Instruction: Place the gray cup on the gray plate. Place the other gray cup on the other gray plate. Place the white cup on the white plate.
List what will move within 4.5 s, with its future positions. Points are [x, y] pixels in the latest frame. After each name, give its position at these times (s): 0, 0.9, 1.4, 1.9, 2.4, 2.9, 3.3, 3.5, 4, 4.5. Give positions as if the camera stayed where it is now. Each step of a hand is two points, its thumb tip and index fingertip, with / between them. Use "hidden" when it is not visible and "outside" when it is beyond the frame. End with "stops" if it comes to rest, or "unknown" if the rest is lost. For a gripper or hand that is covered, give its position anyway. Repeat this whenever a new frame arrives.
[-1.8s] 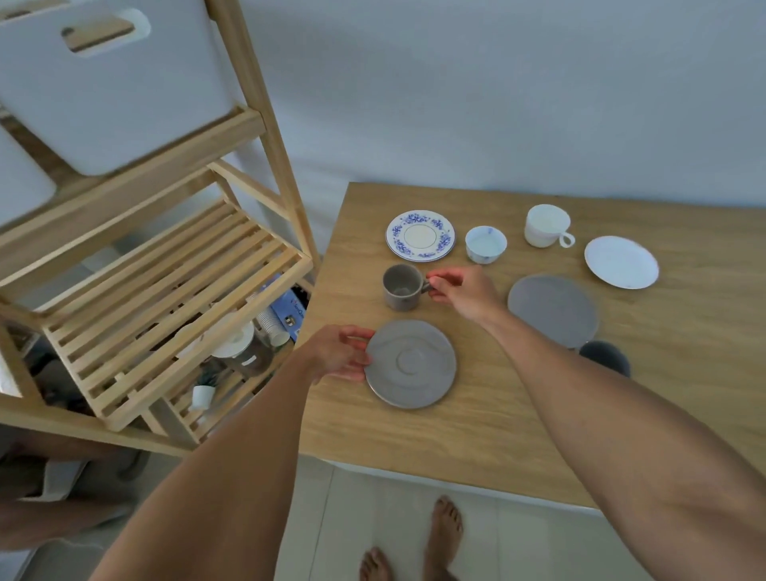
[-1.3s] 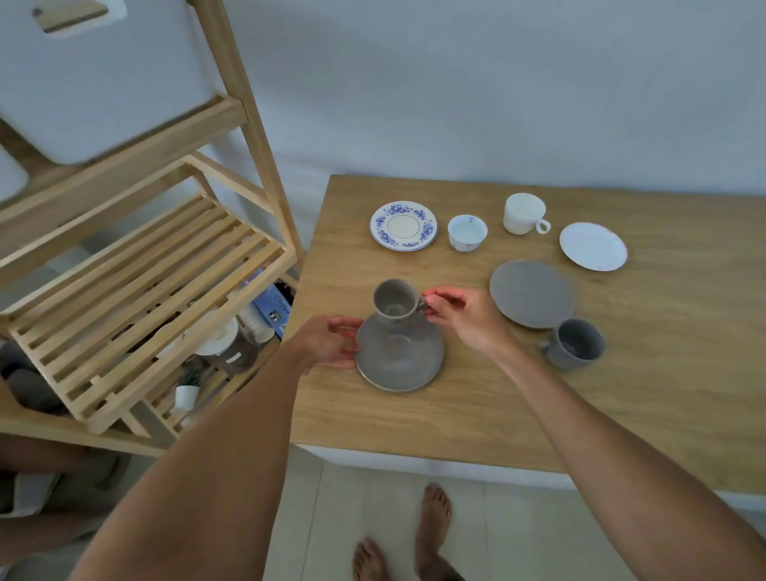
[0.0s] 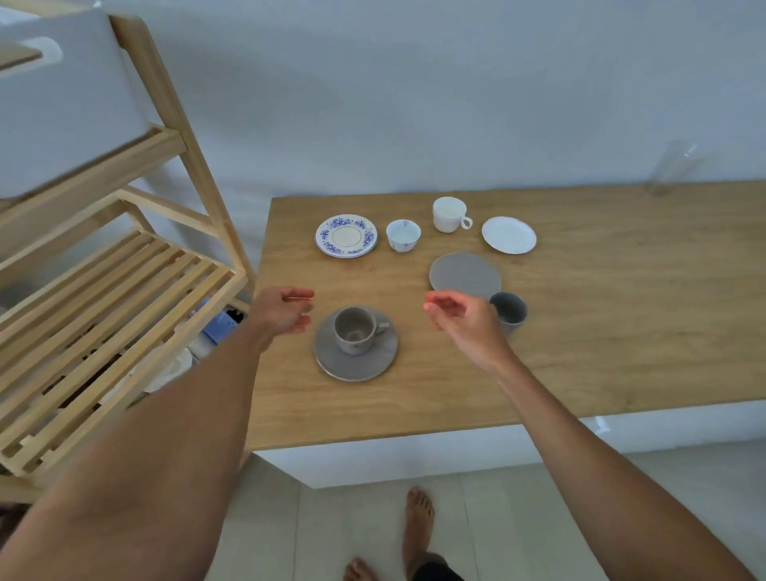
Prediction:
gray cup: [507, 313] [504, 315] [487, 272] [471, 267] stops
white cup: [449, 214] [449, 214] [449, 214] [449, 214] [449, 214] [449, 214] [449, 214] [449, 214] [448, 213] [494, 189]
left hand: [313, 303]/[314, 294] [435, 278]/[429, 268] [437, 281]/[435, 269] [437, 279]/[435, 269] [430, 256]/[428, 249] [454, 222]/[450, 218] [471, 212]/[461, 214] [462, 217]/[454, 219] [455, 229]/[449, 227] [470, 223]/[468, 219]
right hand: [426, 307]/[426, 299] [500, 327]/[521, 296] [485, 282]/[504, 257] [469, 274]/[486, 245] [513, 244]/[512, 240] [530, 229]/[528, 225] [524, 221]/[523, 217] [496, 220]/[496, 216] [471, 213]/[470, 214] [519, 192]/[518, 193]

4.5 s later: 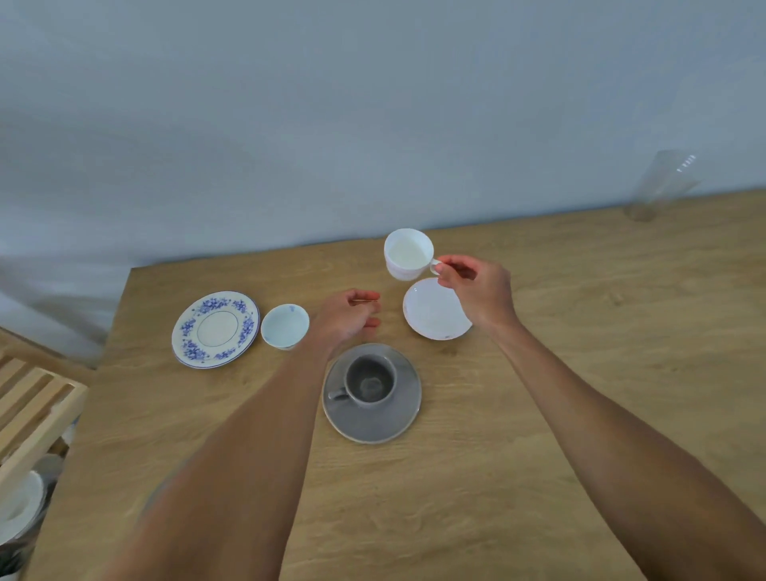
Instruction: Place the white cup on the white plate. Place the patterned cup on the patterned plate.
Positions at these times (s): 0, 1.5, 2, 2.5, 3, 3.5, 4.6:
white cup: [408, 254] [440, 293] stops
small patterned cup: [285, 327] [285, 327] [285, 327] [285, 327] [279, 322] [216, 315] [200, 330]
blue patterned plate: [215, 329] [215, 329] [215, 329] [215, 329] [215, 329] [215, 329] [203, 342]
left hand: [378, 303]/[378, 295] [390, 301]/[387, 291] [264, 322]/[267, 307] [152, 359]/[155, 348] [176, 349]/[175, 336] [182, 346]/[184, 330] [163, 362]/[164, 346]
right hand: [437, 265]/[438, 265] [478, 289]/[478, 278] [339, 307]/[340, 294] [271, 366]/[281, 303] [274, 352]/[283, 302] [208, 342]/[220, 293] [248, 325]/[248, 312]

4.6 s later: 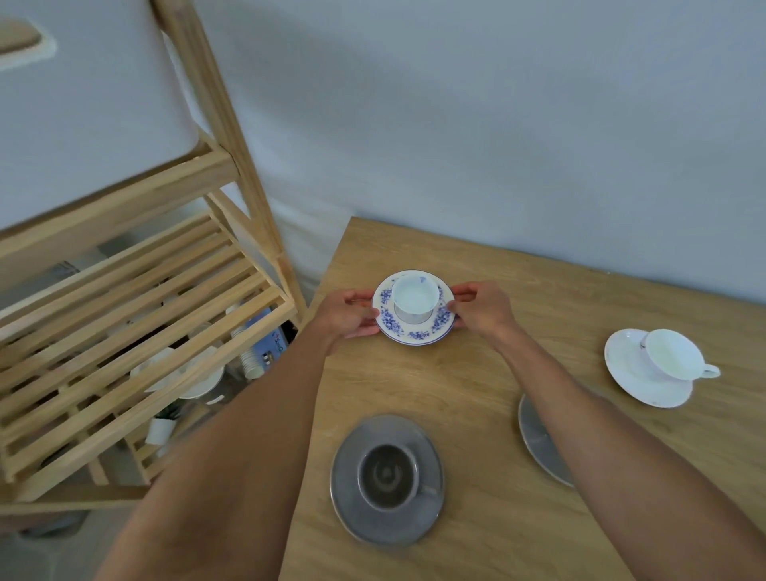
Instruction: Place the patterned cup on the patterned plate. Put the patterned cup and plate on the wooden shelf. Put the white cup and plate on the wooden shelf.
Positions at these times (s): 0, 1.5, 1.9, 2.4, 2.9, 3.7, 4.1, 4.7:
small patterned cup: [415, 298] [68, 363] [48, 341] [26, 331] stops
blue patterned plate: [414, 310] [80, 372] [61, 349] [39, 340] stops
left hand: [377, 315]/[376, 299] [34, 410]/[34, 395] [29, 382]/[26, 374] outside [32, 383]/[48, 370] [520, 336]/[521, 324] [603, 339]/[597, 329] [610, 360]/[609, 340]
right hand: [451, 310]/[451, 297] [114, 346]/[114, 332] [89, 327]/[90, 314] [70, 318]/[75, 306] [96, 331]/[108, 324] [704, 378]/[699, 370] [753, 416]/[745, 407] [693, 389]/[691, 379]

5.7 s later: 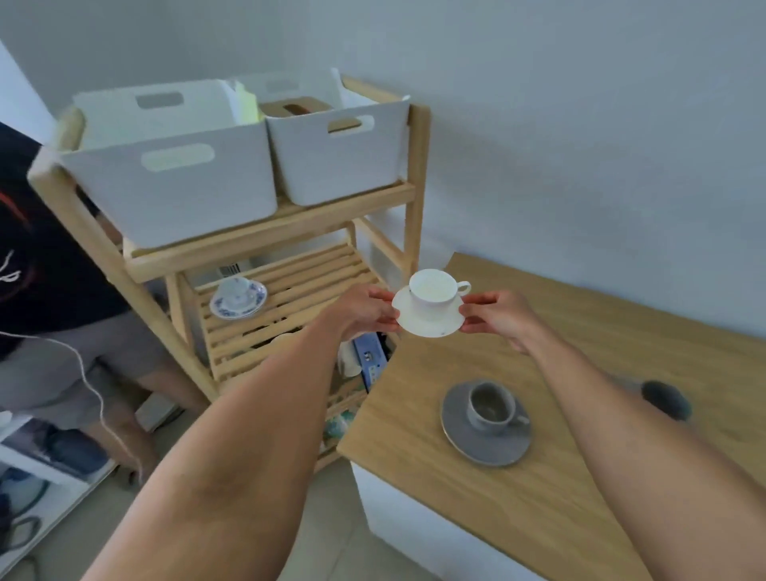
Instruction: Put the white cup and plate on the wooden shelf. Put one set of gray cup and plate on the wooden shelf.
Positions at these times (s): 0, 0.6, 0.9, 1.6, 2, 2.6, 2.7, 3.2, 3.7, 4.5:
gray cup: [491, 406] [491, 406] [491, 406] [491, 406] [491, 406] [491, 406] [491, 406] [484, 407] [410, 355] [275, 322]
gray plate: [486, 425] [486, 425] [486, 425] [486, 425] [486, 425] [486, 425] [486, 425] [478, 422] [409, 372] [281, 340]
white cup: [432, 292] [327, 287] [319, 274] [317, 260] stops
white plate: [429, 311] [329, 301] [321, 286] [319, 272] stops
left hand: [397, 317]/[400, 304] [304, 313]/[306, 304] [303, 301]/[304, 291] [304, 281]/[301, 275] [309, 303]/[309, 300] [404, 356]/[404, 353] [422, 370]/[424, 367] [438, 411]/[444, 400] [368, 365]/[375, 357] [246, 341]/[252, 329]
right hand: [462, 314]/[462, 308] [353, 297]/[354, 293] [342, 281]/[341, 277] [338, 265]/[336, 262] [351, 275]/[351, 274] [502, 353]/[500, 351] [522, 378]/[521, 377] [521, 425]/[521, 422] [444, 362]/[445, 360] [306, 321]/[303, 319]

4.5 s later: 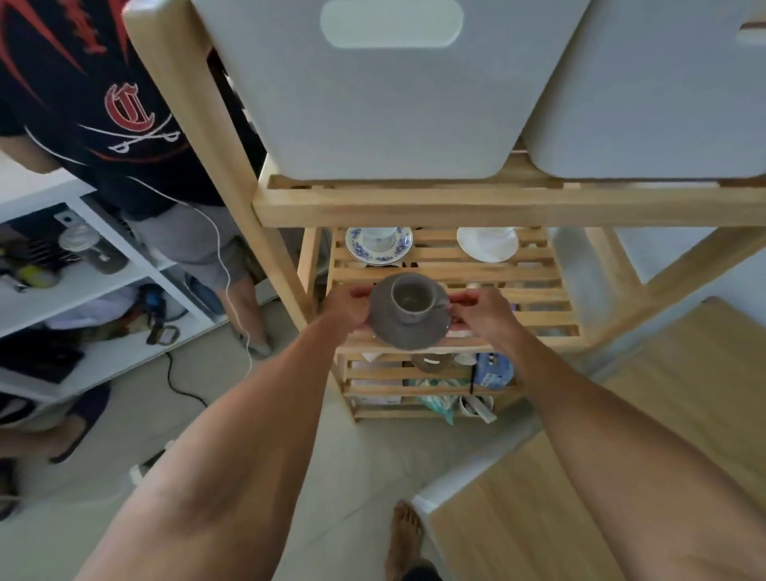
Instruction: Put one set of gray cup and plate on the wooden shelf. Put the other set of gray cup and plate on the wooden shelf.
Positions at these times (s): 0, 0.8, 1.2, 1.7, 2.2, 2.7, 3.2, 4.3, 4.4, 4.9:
gray cup: [413, 298] [387, 290] stops
gray plate: [409, 313] [386, 305] stops
gray cup: outside outside outside outside outside outside outside [520, 311] [514, 307] [505, 292]
gray plate: outside outside outside outside outside outside outside [514, 325] [508, 321] [500, 307]
left hand: [372, 306]/[384, 293] [355, 301]/[346, 285] [364, 320]/[356, 309] [641, 515]/[654, 510] outside outside outside [476, 334]/[478, 320] [471, 330]/[477, 317] [472, 315]/[469, 303]
right hand: [450, 311]/[447, 305] [426, 300]/[429, 295] [488, 349]/[491, 347] outside outside outside outside [563, 332]/[561, 325] [555, 327]/[552, 320] [544, 308]/[540, 300]

